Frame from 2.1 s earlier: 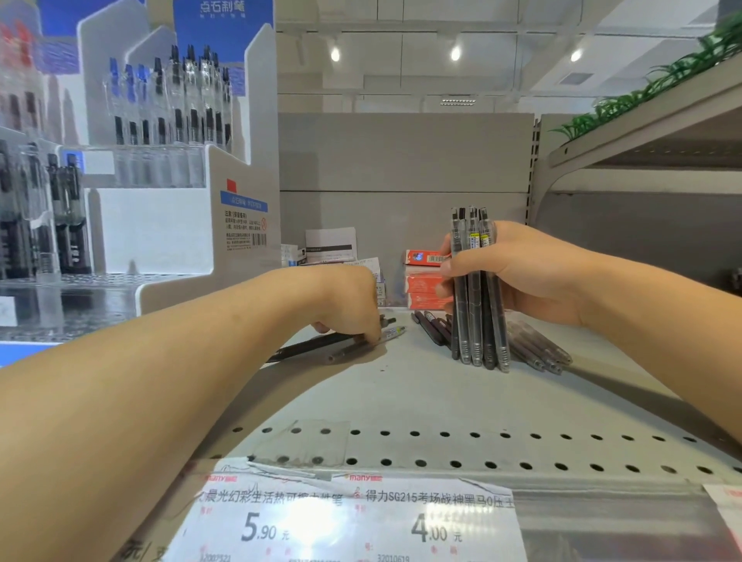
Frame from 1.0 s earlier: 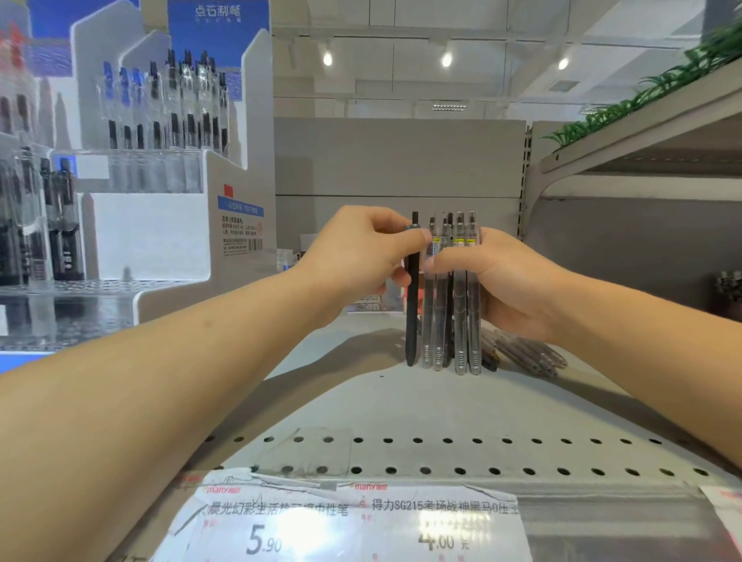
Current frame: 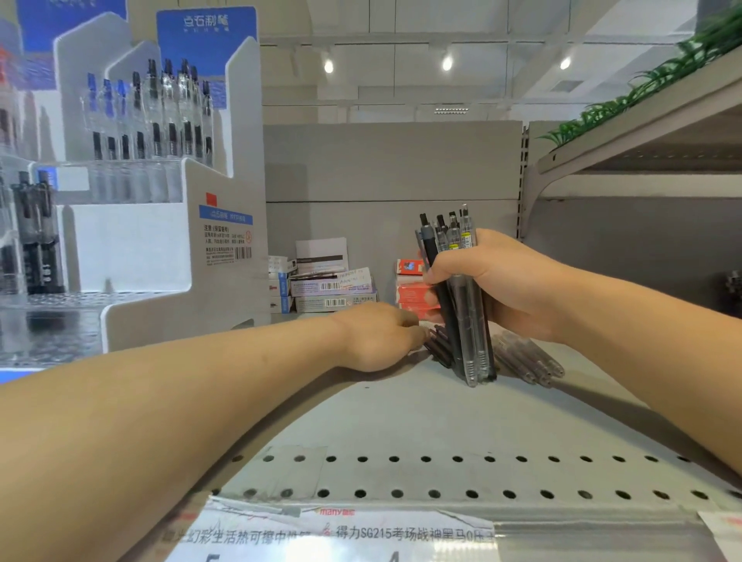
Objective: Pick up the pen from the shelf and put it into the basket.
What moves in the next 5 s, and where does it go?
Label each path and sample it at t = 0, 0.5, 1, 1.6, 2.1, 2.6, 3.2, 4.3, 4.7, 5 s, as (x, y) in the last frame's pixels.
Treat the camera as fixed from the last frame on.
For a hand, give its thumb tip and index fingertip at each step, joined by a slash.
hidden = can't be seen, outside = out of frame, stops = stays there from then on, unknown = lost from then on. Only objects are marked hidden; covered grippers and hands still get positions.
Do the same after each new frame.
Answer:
bunch of clear and black pens: (463, 299) (461, 299) (455, 299) outside outside outside outside hidden hidden hidden
black pen with grey clip: (427, 340) (388, 293) (417, 303) hidden hidden hidden hidden hidden hidden hidden
black retractable pen: hidden hidden hidden hidden hidden hidden hidden (359, 375) (459, 300) (474, 300)
orange pen: hidden hidden hidden hidden hidden hidden (484, 354) (425, 366) (432, 366) (432, 366)
left hand: (428, 325)/(418, 343) (392, 299)/(398, 275) (429, 310)/(430, 321) (611, 302)/(596, 295) outside/(720, 413) outside/(730, 401) (571, 308)/(556, 316) (410, 335)/(409, 324) (466, 226)/(470, 212) (407, 315)/(408, 310)
right hand: (423, 277)/(430, 269) (422, 284)/(418, 263) (403, 280)/(408, 268) (636, 273)/(641, 255) outside outside/(726, 436) (668, 363)/(614, 334) (417, 328)/(415, 322) (435, 291)/(431, 291) (452, 280)/(447, 282)

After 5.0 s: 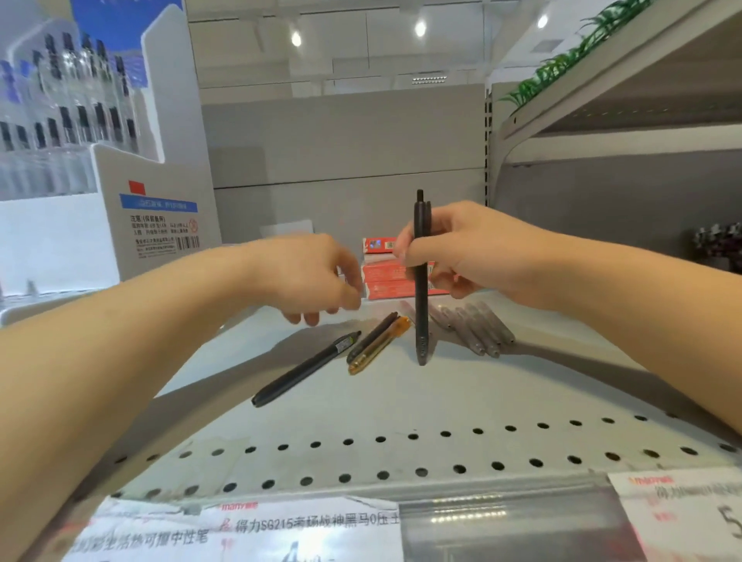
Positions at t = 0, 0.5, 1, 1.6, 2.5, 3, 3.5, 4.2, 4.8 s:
black retractable pen: (421, 276) (419, 277) (430, 270) (432, 273) (438, 273) (447, 275) (435, 285) (459, 277) (472, 271)
black pen with grey clip: (307, 369) (385, 273) (414, 270) (416, 273) hidden hidden hidden hidden hidden
orange pen: (380, 345) (380, 345) (380, 345) (369, 335) (400, 272) (417, 265) (407, 272) (426, 274) (429, 271)
slim black pen: (372, 338) (372, 338) (372, 338) (340, 346) (412, 285) (432, 279) (422, 283) (442, 274) (454, 271)
pair of clear pens: hidden hidden hidden hidden hidden hidden (439, 335) (352, 346) (394, 259)
bunch of mixed pens: hidden hidden hidden hidden (423, 275) (436, 275) (425, 285) (445, 275) (453, 271)
left hand: (358, 296)/(362, 290) (386, 212)/(401, 206) (390, 267)/(393, 274) (381, 332)/(377, 338) (426, 262)/(427, 275) (393, 270)/(411, 286) (418, 327)/(402, 337) (384, 340)/(387, 344) (408, 250)/(404, 240)
right hand: (397, 257)/(393, 259) (389, 243)/(383, 246) (398, 241)/(407, 247) (395, 235)/(400, 243) (385, 239)/(399, 247) (397, 243)/(422, 235) (378, 257)/(395, 246) (397, 259)/(415, 262) (411, 257)/(415, 250)

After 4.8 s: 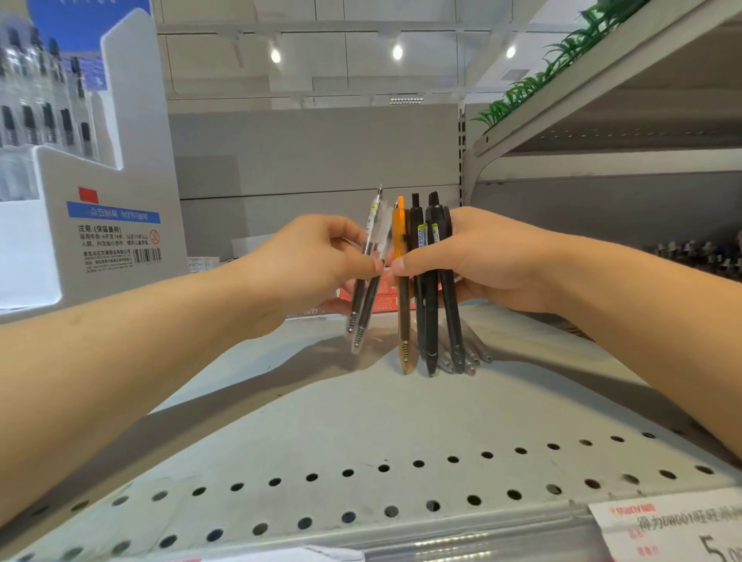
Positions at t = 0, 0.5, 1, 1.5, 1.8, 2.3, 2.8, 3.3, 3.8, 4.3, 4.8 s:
black retractable pen: (448, 285) (445, 290) (479, 237) (482, 230) (475, 236) (449, 281) (462, 280) (454, 285) hidden hidden hidden
orange pen: (403, 285) (412, 284) (456, 230) (464, 226) (456, 235) (425, 282) (434, 281) (431, 284) hidden hidden hidden
pair of clear pens: (369, 272) (390, 288) (448, 245) (451, 234) (442, 238) (413, 286) (423, 280) hidden hidden hidden hidden
pair of clear pens: hidden hidden (453, 344) (396, 353) (393, 362) (329, 359) (378, 283) (408, 286) hidden hidden hidden
clear pens: (472, 345) (472, 345) (472, 345) (472, 345) (472, 345) (472, 345) (472, 345) (472, 345) (470, 345) (348, 342) (355, 262)
bunch of mixed pens: (428, 285) (423, 288) (463, 238) (467, 232) (459, 238) (431, 283) (445, 282) (432, 286) (459, 267) (462, 263) (460, 284)
left hand: (383, 264)/(379, 253) (402, 292)/(394, 272) (456, 345)/(467, 325) (426, 318)/(440, 314) (426, 330)/(413, 350) (365, 348)/(348, 356) (389, 267)/(387, 271) (401, 267)/(403, 287) (481, 333)/(487, 350) (380, 346)/(384, 329) (374, 227)/(394, 225)
right hand: (386, 271)/(390, 263) (370, 261)/(376, 261) (421, 197)/(448, 200) (426, 194)/(430, 199) (417, 209)/(420, 208) (383, 259)/(397, 252) (391, 255)/(394, 248) (385, 261)/(409, 251) (409, 232)/(415, 225) (409, 235)/(411, 224) (410, 258)/(416, 245)

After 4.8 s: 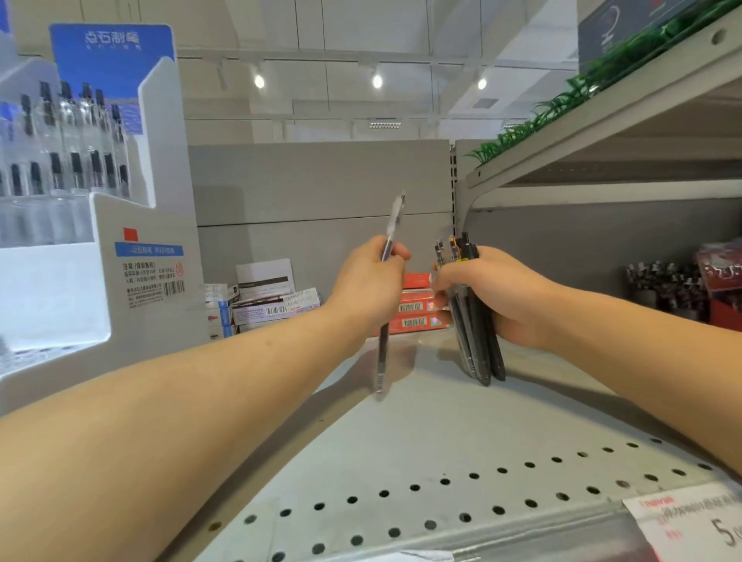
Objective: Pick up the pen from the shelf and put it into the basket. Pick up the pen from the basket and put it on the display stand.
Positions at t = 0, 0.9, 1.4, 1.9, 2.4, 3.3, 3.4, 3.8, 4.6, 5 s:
orange pen: hidden hidden hidden hidden (684, 379) (705, 434) stops
clear pens: (386, 295) (428, 290) (454, 310) hidden hidden hidden hidden hidden hidden hidden
bunch of mixed pens: (472, 311) (463, 313) (471, 309) (637, 274) (670, 380) (676, 408) (676, 408) (676, 408) hidden hidden
bunch of black pens: hidden hidden hidden hidden hidden hidden hidden hidden (662, 365) (666, 333)
left hand: (391, 259)/(410, 258) (434, 282)/(449, 284) (465, 337)/(460, 290) (561, 322)/(548, 300) (637, 381)/(624, 364) (591, 381)/(581, 380) (585, 383)/(576, 384) (593, 391)/(589, 382) (623, 353)/(627, 360) (642, 341)/(639, 332)
right hand: (427, 288)/(432, 276) (433, 292)/(430, 280) (432, 290)/(437, 278) (608, 283)/(607, 260) (689, 401)/(621, 376) (645, 345)/(613, 335) (647, 349)/(615, 339) (667, 383)/(624, 365) (662, 350)/(643, 339) (657, 348)/(652, 345)

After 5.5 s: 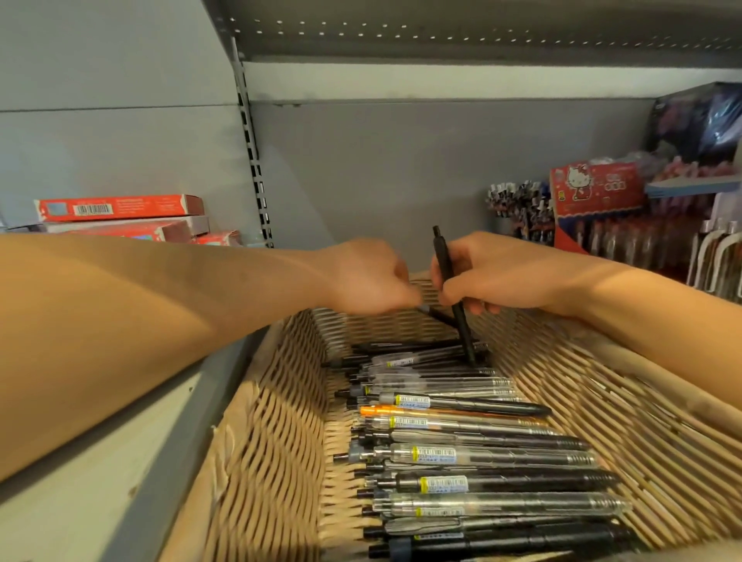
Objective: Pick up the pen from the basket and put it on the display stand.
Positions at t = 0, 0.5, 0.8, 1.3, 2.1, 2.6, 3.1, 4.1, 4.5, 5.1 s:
bunch of black pens: (454, 295) (455, 289) (452, 292) (459, 281) (460, 306) (462, 309) (461, 300) (469, 284) (461, 303) (458, 299)
clear pen: hidden (421, 361) (427, 360) (427, 342) (439, 306) (451, 307) (453, 296) (457, 286) (453, 311) hidden
black pens: hidden hidden hidden hidden hidden hidden (404, 349) (425, 278) (426, 290) (440, 292)
left hand: (416, 295)/(395, 308) (426, 262)/(426, 283) (407, 367)/(398, 359) (399, 335)/(390, 338) (440, 285)/(429, 276) (451, 278)/(442, 275) (378, 346)/(373, 342) (414, 273)/(402, 296) (436, 252)/(412, 283) (374, 362)/(380, 336)
right hand: (436, 297)/(432, 294) (424, 279)/(431, 284) (419, 280)/(427, 291) (425, 259)/(423, 276) (417, 265)/(405, 285) (428, 323)/(405, 289) (415, 288)/(401, 282) (430, 270)/(430, 283) (428, 303)/(403, 286) (433, 303)/(416, 294)

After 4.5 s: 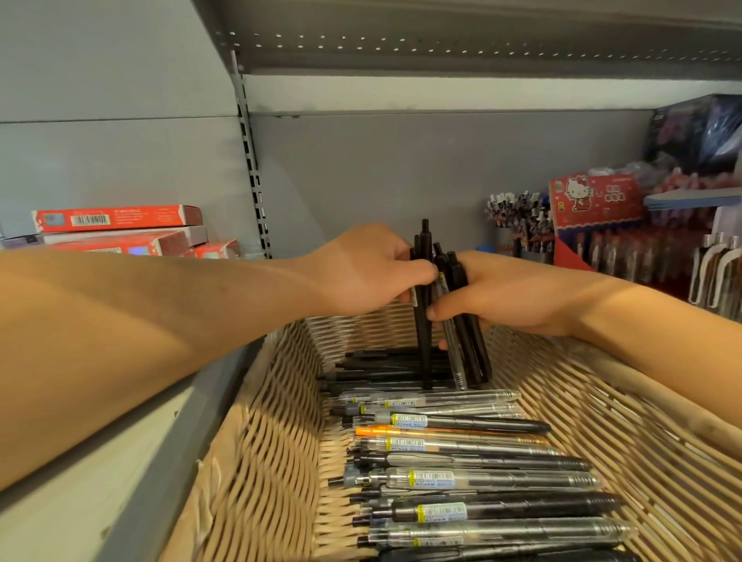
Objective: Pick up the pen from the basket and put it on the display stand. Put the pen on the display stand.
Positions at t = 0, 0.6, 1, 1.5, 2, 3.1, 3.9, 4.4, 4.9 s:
bunch of black pens: (459, 316) (456, 313) (448, 334) (460, 315) (453, 311) (445, 310) (386, 207) outside outside
black pens: (423, 304) (438, 305) hidden hidden hidden hidden hidden hidden hidden
black pen: hidden (407, 366) (399, 356) (427, 316) (436, 294) hidden hidden hidden hidden
left hand: (433, 265)/(409, 296) (371, 375)/(378, 348) (372, 354)/(360, 359) (421, 289)/(421, 302) (415, 297)/(435, 293) (356, 368)/(357, 357) (339, 144)/(341, 174) outside outside
right hand: (426, 317)/(400, 299) (431, 316)/(413, 307) (422, 355)/(429, 357) (429, 320)/(424, 313) (424, 323)/(415, 297) (413, 313)/(418, 308) (324, 181)/(309, 161) outside outside

